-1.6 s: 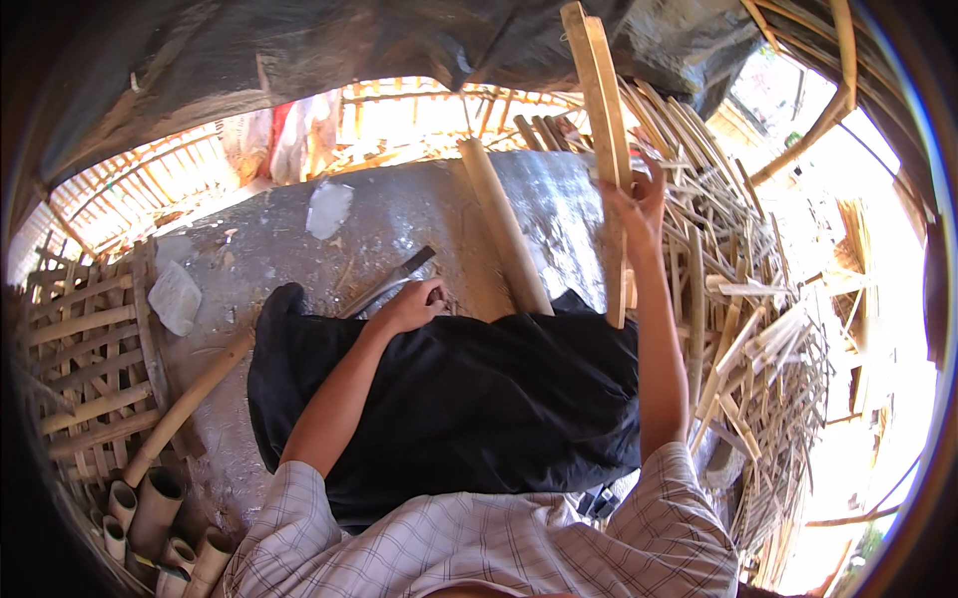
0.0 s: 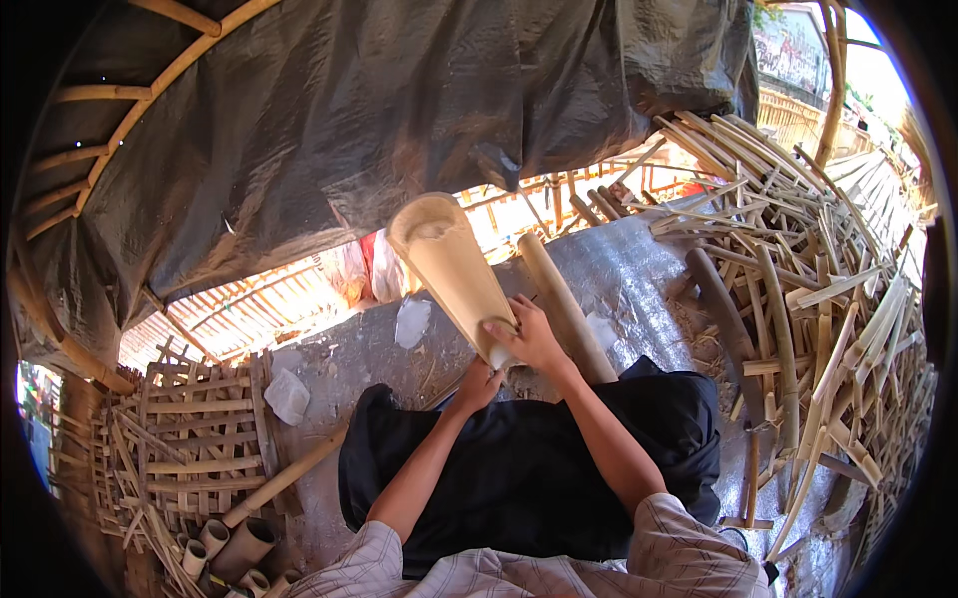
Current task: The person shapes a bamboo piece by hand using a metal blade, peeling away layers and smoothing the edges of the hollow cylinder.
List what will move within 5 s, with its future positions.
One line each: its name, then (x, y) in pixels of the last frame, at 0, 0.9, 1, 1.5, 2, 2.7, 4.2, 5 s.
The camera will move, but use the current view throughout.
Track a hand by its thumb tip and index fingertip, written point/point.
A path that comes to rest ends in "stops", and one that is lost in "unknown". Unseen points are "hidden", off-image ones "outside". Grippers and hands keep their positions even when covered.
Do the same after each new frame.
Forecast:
split bamboo half-cylinder: (461, 284) (496, 259) (504, 257) (543, 258) (520, 266) (493, 268) (487, 267) (524, 280)
metal blade with steel handle: (445, 393) (445, 393) (445, 393) (469, 374) (446, 378) (414, 324) (439, 344) (391, 330)
left hand: (502, 371)/(503, 354) (502, 330)/(499, 315) (504, 331)/(499, 315) (452, 398)/(438, 375) (451, 375)/(457, 383) (409, 365)/(425, 382) (438, 371)/(445, 359) (420, 377)/(393, 332)
right hand: (488, 327)/(493, 309) (513, 287)/(516, 272) (522, 278)/(523, 269) (549, 264)/(547, 257) (531, 269)/(531, 259) (518, 296)/(517, 280) stops

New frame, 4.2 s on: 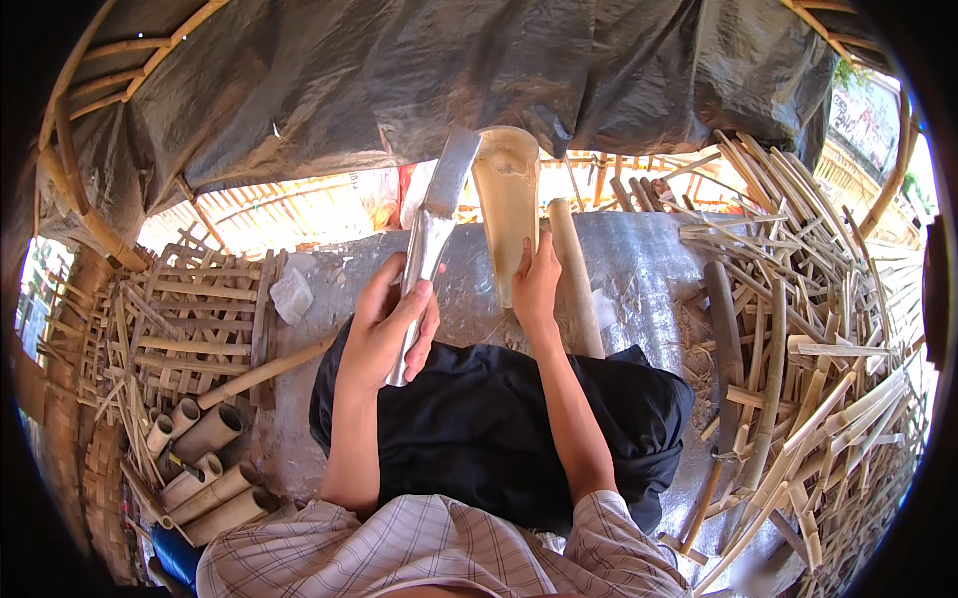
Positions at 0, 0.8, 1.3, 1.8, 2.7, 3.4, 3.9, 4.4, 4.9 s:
split bamboo half-cylinder: (509, 212) (540, 233) (511, 265) (494, 247) (510, 232) (506, 229) (512, 231) (507, 230) (516, 229)
metal blade with steel handle: (431, 239) (393, 219) (439, 197) (423, 192) (408, 206) (430, 201) (461, 202) (428, 211) (402, 213)
left hand: (430, 282)/(441, 274) (413, 282)/(400, 236) (507, 268)/(457, 195) (490, 219)/(446, 193) (436, 263)/(418, 214) (441, 268)/(430, 218) (449, 252)/(426, 228) (385, 271)/(402, 201) (338, 261)/(369, 261)
right hand: (530, 257)/(531, 232) (529, 251)/(532, 234) (490, 277)/(493, 245) (496, 266)/(501, 230) (502, 239)/(525, 241) (496, 241)/(524, 247) (500, 239)/(521, 238) (495, 237)/(516, 236) (501, 240)/(529, 248)

